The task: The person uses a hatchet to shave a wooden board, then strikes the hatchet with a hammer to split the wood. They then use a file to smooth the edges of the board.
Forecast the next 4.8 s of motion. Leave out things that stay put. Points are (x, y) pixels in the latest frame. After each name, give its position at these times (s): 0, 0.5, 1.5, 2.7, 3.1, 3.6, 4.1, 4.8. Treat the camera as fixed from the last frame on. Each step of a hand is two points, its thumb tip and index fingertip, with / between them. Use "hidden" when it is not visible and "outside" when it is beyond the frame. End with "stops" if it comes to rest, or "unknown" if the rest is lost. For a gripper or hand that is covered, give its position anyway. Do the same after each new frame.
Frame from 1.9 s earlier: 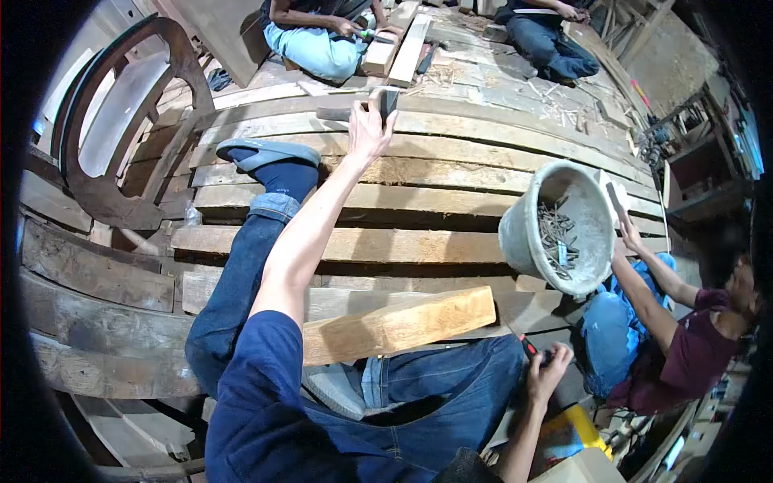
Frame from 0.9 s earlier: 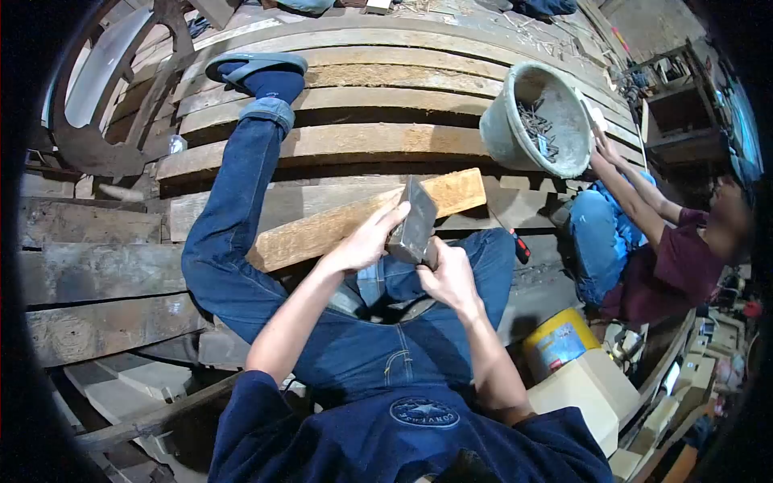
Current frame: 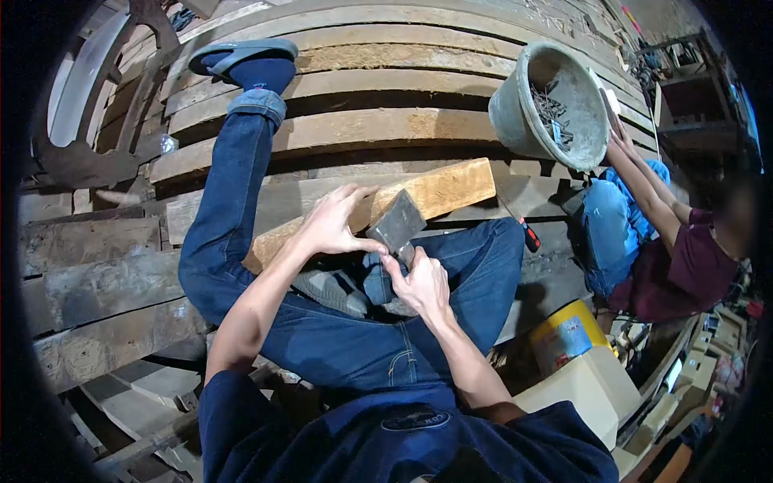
hatchet with dark steel head and wooden handle: (401, 239) (418, 235) (395, 239) (383, 229) (388, 224) (397, 215) stops
left hand: (382, 253)/(371, 188) (399, 242)/(379, 182) (378, 215)/(356, 229) (389, 201)/(351, 215) (389, 198)/(355, 206) (400, 190)/(366, 201) (403, 189)/(371, 201) (405, 192)/(370, 206)
right hand: (385, 258)/(411, 263) (403, 251)/(430, 259) (381, 249)/(395, 257) (371, 259)/(389, 245) (383, 251)/(390, 235) (392, 240)/(402, 233) stops

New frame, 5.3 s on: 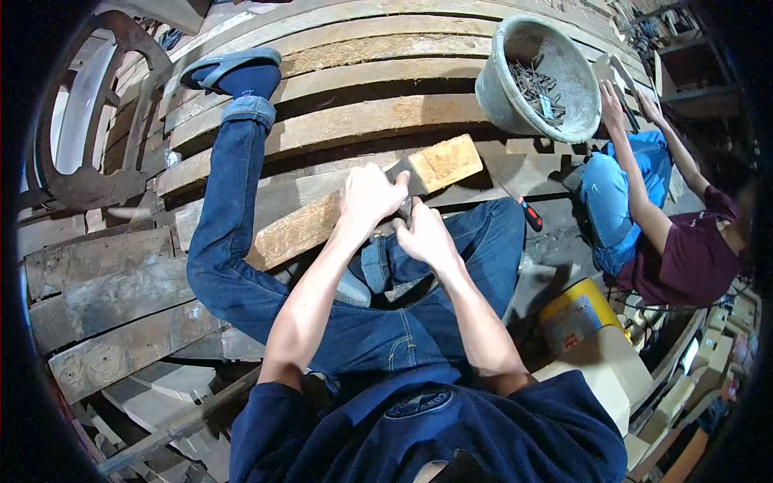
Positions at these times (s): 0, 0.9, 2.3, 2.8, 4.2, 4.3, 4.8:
hatchet with dark steel head and wooden handle: (406, 199) (418, 197) (443, 192) (420, 218) (425, 211) (437, 200) (434, 208)
left hand: (403, 176)/(376, 183) (415, 172)/(389, 187) (441, 170)/(414, 186) (415, 196)/(390, 210) (419, 180)/(401, 180) (435, 172)/(416, 177) (443, 177)/(424, 167)
right hand: (394, 220)/(411, 212) (400, 211)/(423, 211) (429, 209)/(445, 208) (414, 240)/(428, 228) (416, 230)/(430, 223) (429, 219)/(442, 214) (428, 226)/(442, 221)

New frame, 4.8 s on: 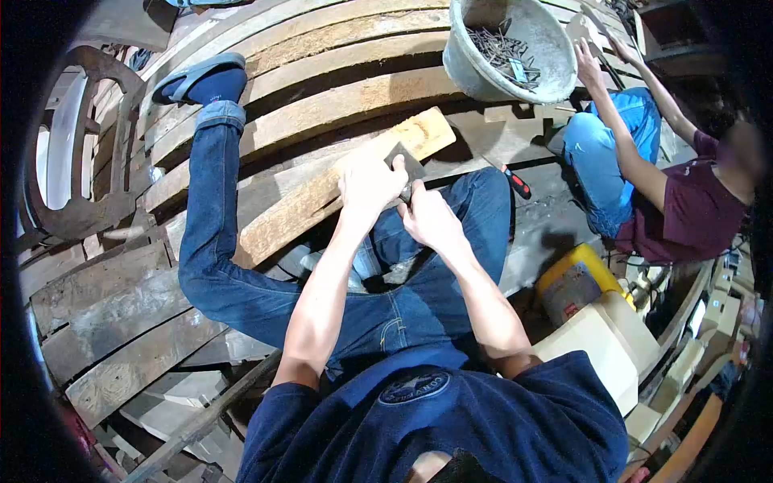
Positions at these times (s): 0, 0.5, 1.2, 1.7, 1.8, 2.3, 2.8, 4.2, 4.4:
hatchet with dark steel head and wooden handle: (406, 186) (432, 162) (419, 182) (418, 177) (423, 170) (433, 164) (437, 156) (360, 199) (361, 191)
left hand: (408, 153)/(390, 146) (427, 136)/(403, 152) (410, 157)/(388, 177) (409, 155)/(389, 171) (421, 144)/(398, 162) (425, 138)/(406, 152) (430, 132)/(406, 140) (345, 152)/(325, 165) (349, 142)/(332, 165)
right hand: (402, 205)/(417, 198) (424, 181)/(438, 171) (409, 196)/(426, 197) (411, 188)/(426, 192) (410, 180)/(430, 187) (423, 170)/(439, 181) (425, 165)/(442, 173) (360, 214)/(366, 220) (363, 201)/(370, 221)

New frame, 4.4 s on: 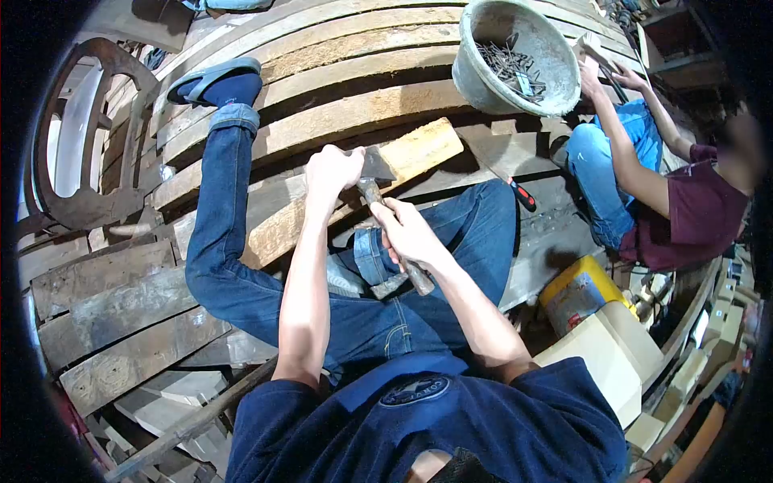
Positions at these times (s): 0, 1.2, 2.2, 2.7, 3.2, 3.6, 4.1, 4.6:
hatchet with dark steel head and wooden handle: (372, 196) (378, 184) (393, 174) (394, 174) (376, 180) (377, 176) (400, 163) (385, 182)
left hand: (362, 148)/(344, 171) (367, 139)/(348, 163) (382, 130)/(362, 149) (380, 131)/(362, 150) (361, 140)/(350, 170) (361, 137)/(351, 156) (384, 126)/(372, 148) (365, 140)/(356, 159)
right hand: (374, 204)/(380, 224) (380, 193)/(380, 204) (395, 183)/(397, 198) (391, 184)/(393, 189) (374, 191)/(386, 205) (377, 187)/(383, 199) (399, 176)/(401, 165) (388, 199)/(394, 172)

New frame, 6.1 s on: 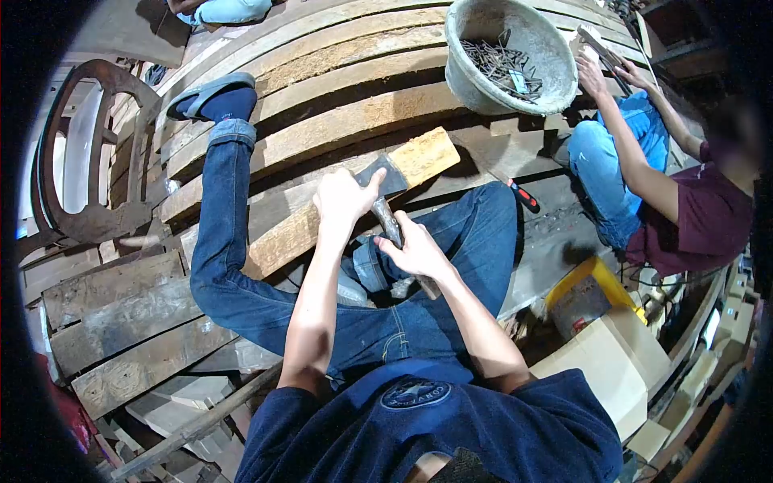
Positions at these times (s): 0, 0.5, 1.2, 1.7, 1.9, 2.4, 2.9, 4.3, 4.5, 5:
hatchet with dark steel head and wooden handle: (382, 208) (406, 194) (383, 201) (390, 204) (405, 192) (399, 194) (390, 198) (417, 178) (410, 187) (427, 184)
left hand: (383, 172)/(344, 183) (411, 155)/(373, 163) (380, 161)/(351, 173) (387, 165)/(357, 174) (401, 152)/(371, 159) (392, 156)/(370, 160) (381, 162)/(361, 164) (413, 140)/(389, 145) (404, 146)/(380, 149) (423, 143)/(399, 150)
right hand: (383, 239)/(393, 226) (405, 225)/(412, 219) (387, 231)/(384, 219) (394, 234)/(397, 231) (406, 220)/(409, 218) (402, 223)/(405, 222) (390, 224)/(397, 225) (414, 202)/(420, 204) (409, 212)/(417, 214) (426, 210)/(432, 212)

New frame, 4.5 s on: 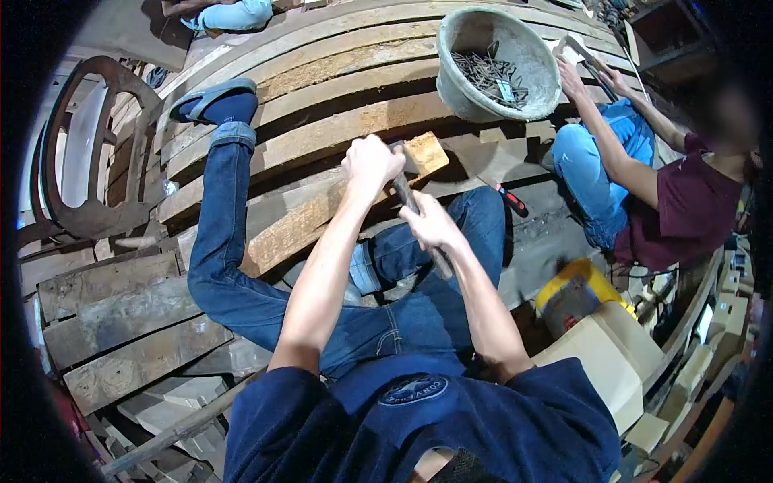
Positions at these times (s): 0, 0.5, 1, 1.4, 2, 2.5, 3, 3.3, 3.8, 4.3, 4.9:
hatchet with dark steel head and wooden handle: (402, 187) (419, 186) (407, 204) (417, 190) (432, 178) (397, 195) (379, 205) (388, 192) (375, 205) (385, 198) (398, 187)
left hand: (397, 149)/(375, 152) (415, 147)/(392, 154) (403, 171)/(378, 177) (420, 156)/(390, 162) (436, 144)/(407, 145) (391, 161)/(363, 170) (373, 167)/(348, 183) (380, 156)/(361, 162) (367, 165)/(344, 168) (378, 161)/(354, 163) (388, 149)/(367, 155)
right hand: (401, 210)/(409, 213) (417, 209)/(423, 211) (414, 233)/(421, 228) (423, 219)/(431, 219) (433, 202)/(441, 205) (414, 234)/(422, 217) (399, 245)/(408, 222) (406, 229)/(413, 212) (394, 244)/(402, 221) (403, 236)/(411, 216) (411, 222)/(417, 206)

